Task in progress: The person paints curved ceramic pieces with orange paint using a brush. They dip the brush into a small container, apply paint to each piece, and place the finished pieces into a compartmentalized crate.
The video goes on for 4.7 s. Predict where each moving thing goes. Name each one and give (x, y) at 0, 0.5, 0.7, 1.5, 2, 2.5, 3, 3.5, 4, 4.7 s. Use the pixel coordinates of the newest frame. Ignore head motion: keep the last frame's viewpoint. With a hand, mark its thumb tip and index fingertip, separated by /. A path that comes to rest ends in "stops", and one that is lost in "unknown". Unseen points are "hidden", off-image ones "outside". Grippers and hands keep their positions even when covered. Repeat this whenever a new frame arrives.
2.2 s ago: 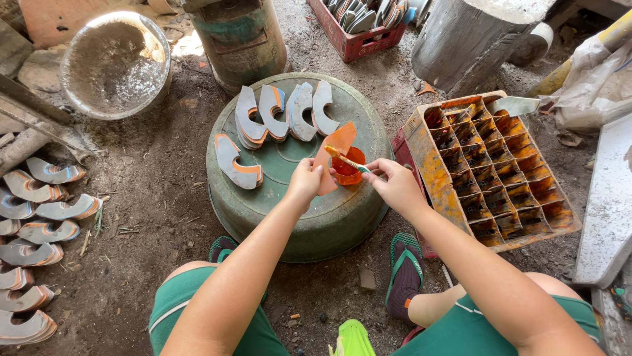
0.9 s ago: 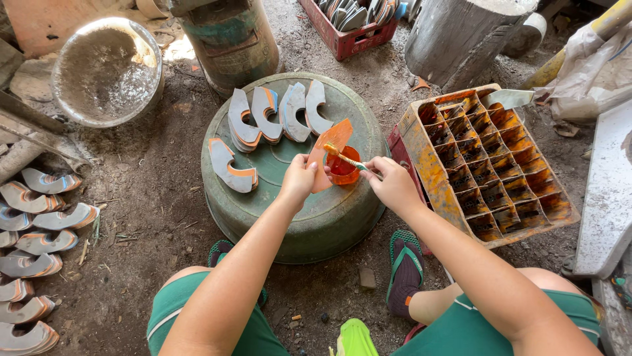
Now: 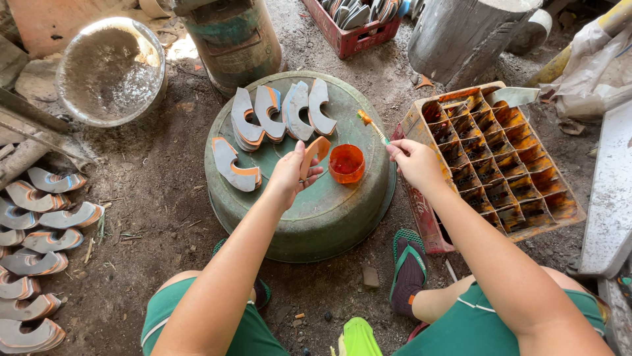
curved orange piece: (309, 156) (310, 149) (310, 147) (316, 148) (340, 148) (319, 123) (322, 161) (327, 164) stops
green and white toothbrush: (382, 136) (383, 138) (358, 146) (374, 139) (363, 160) (381, 154) (373, 161) (372, 157) (362, 164) (374, 147)
left hand: (300, 142)/(313, 153) (295, 150)/(311, 152) (294, 150)/(311, 149) (316, 159)/(313, 152) (326, 174)/(328, 151) (302, 158)/(303, 133) (304, 178)/(307, 166) (306, 182)/(309, 169) stops
right hand: (389, 150)/(389, 148) (390, 149)/(390, 144) (373, 163)/(370, 150) (387, 149)/(385, 143) (370, 159)/(375, 160) (395, 162)/(395, 162) (387, 171)/(387, 162) (375, 173)/(378, 168) (374, 174)/(374, 168) (378, 164)/(380, 157)

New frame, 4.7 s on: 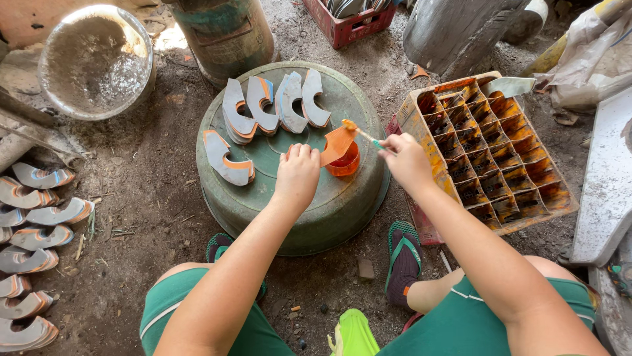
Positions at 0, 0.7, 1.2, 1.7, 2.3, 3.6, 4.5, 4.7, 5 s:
curved orange piece: (327, 154) (325, 151) (315, 155) (306, 153) (309, 153) (313, 151) (326, 155) stops
green and white toothbrush: (371, 139) (378, 139) (379, 141) (368, 143) (359, 153) (364, 162) (361, 159) (361, 157) (364, 148)
left hand: (306, 174)/(310, 161) (306, 166)/(309, 156) (297, 174)/(300, 163) (287, 172)/(290, 161) (292, 171)/(296, 157) (303, 172)/(300, 162) (306, 174)/(310, 161) stops
right hand: (376, 156)/(378, 150) (380, 157)/(380, 150) (388, 151)/(390, 148) (382, 144)/(382, 148) (370, 156)/(367, 156) (378, 171)/(372, 171) (377, 167)/(373, 158) (376, 166)/(373, 158) (376, 160)/(374, 152)

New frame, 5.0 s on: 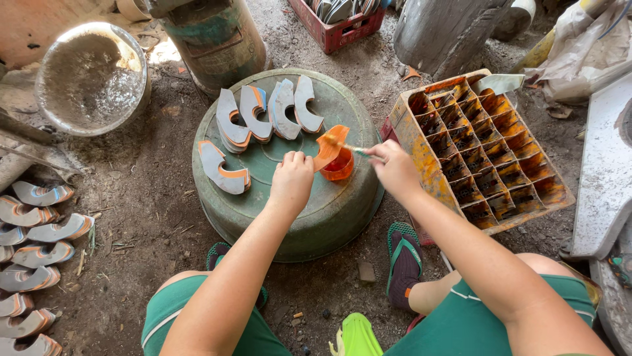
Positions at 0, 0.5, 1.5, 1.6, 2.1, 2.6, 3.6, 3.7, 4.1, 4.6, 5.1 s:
curved orange piece: (322, 158) (320, 158) (312, 153) (315, 153) (317, 149) (308, 143) (310, 145) (311, 144) (315, 144) (321, 139) (338, 138)
green and white toothbrush: (357, 149) (364, 147) (348, 160) (355, 153) (358, 157) (349, 149) (344, 155) (347, 148) (353, 146) (392, 109) (353, 126)
left hand: (301, 177)/(305, 165) (299, 179)/(304, 167) (308, 173)/(296, 146) (310, 174)/(298, 146) (308, 173)/(300, 147) (306, 168)/(291, 147) (313, 167)/(293, 150) (311, 169)/(293, 147) (309, 169)/(298, 146) (320, 160)/(321, 149) (338, 164)/(339, 152)
right hand: (370, 161)/(367, 153) (375, 158)/(374, 150) (363, 168)/(359, 161) (366, 165)/(362, 158) (371, 161)/(365, 159) (362, 162)/(358, 151) (362, 161)/(359, 152) (363, 158)/(360, 149) (364, 160)/(360, 153) (381, 133)/(383, 136) (340, 154)/(341, 147)

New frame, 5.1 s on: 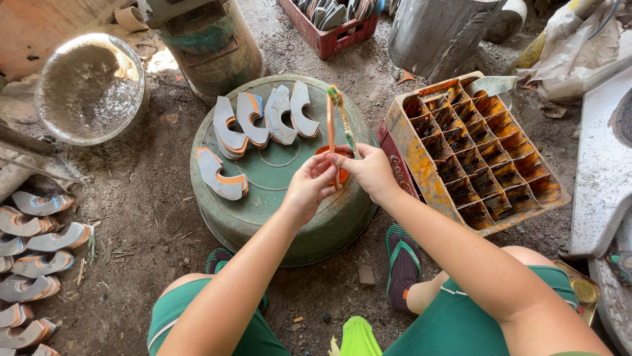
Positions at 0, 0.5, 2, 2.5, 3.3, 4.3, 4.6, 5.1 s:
curved orange piece: (332, 141) (341, 135) (310, 146) (313, 151) (311, 166) (297, 166) (301, 161) (302, 157)
green and white toothbrush: (347, 129) (355, 123) (369, 119) (379, 110) (361, 118) (359, 156) (356, 159) (336, 162)
left hand: (332, 167)/(333, 155) (300, 153)/(291, 120) (312, 158)/(314, 158) (302, 172)/(296, 152) (294, 187)/(292, 168) (295, 185)/(280, 169) (297, 181)/(285, 165) (300, 180)/(287, 167)
right hand: (334, 157)/(335, 150) (347, 161)/(353, 142) (343, 153)/(357, 146) (361, 137)/(364, 137) (365, 131)/(370, 143) (375, 150)/(374, 153) (372, 170)/(366, 161) (357, 169)/(349, 161)

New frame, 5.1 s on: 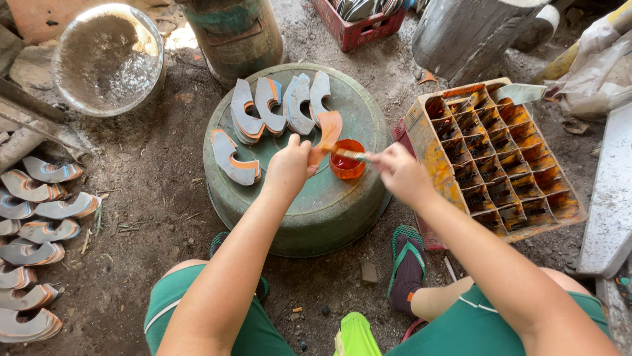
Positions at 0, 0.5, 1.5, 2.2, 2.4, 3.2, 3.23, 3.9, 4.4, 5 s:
curved orange piece: (322, 147) (318, 148) (319, 159) (316, 154) (314, 155) (316, 155) (316, 155) (319, 154) (328, 163) (336, 169)
green and white toothbrush: (357, 156) (356, 159) (364, 149) (380, 148) (376, 154) (372, 163) (375, 159) (375, 157) (374, 158) (380, 147)
left hand: (317, 171)/(306, 156) (312, 169)/(301, 152) (308, 179)/(303, 161) (308, 175)/(301, 158) (308, 174)/(299, 158) (308, 175)/(302, 158) (308, 175)/(302, 158) (311, 176)/(303, 158) (320, 181)/(315, 164) (318, 185)/(318, 165)
right hand: (377, 165)/(370, 156) (377, 162)/(371, 153) (377, 144)/(377, 148) (395, 151)/(395, 151) (394, 162)/(390, 158) (391, 167)/(388, 164) (391, 166)/(388, 162) (387, 163)/(382, 168) (381, 169)/(388, 166) (389, 153)/(397, 150)

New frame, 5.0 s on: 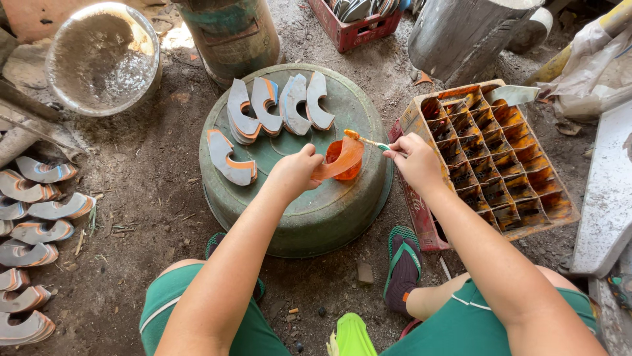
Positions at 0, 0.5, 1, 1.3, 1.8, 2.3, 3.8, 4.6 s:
curved orange piece: (334, 167) (328, 161) (325, 158) (324, 156) (321, 153) (316, 154) (312, 170) (319, 168)
green and white toothbrush: (378, 145) (369, 150) (369, 148) (365, 152) (357, 157) (360, 150) (359, 160) (359, 153)
left hand: (316, 184)/(316, 164) (311, 180)/(309, 163) (311, 177)/(307, 159) (313, 177)/(307, 160) (315, 174)/(305, 157) (313, 175)/(300, 159) (299, 171)/(319, 170) (303, 170)/(326, 171)
right hand: (386, 152)/(394, 149) (374, 161)/(381, 160) (376, 159)/(383, 157) (372, 163)/(378, 161) (368, 159)/(374, 159) (371, 152)/(375, 163) (372, 171)/(371, 161) (372, 164)/(369, 157)

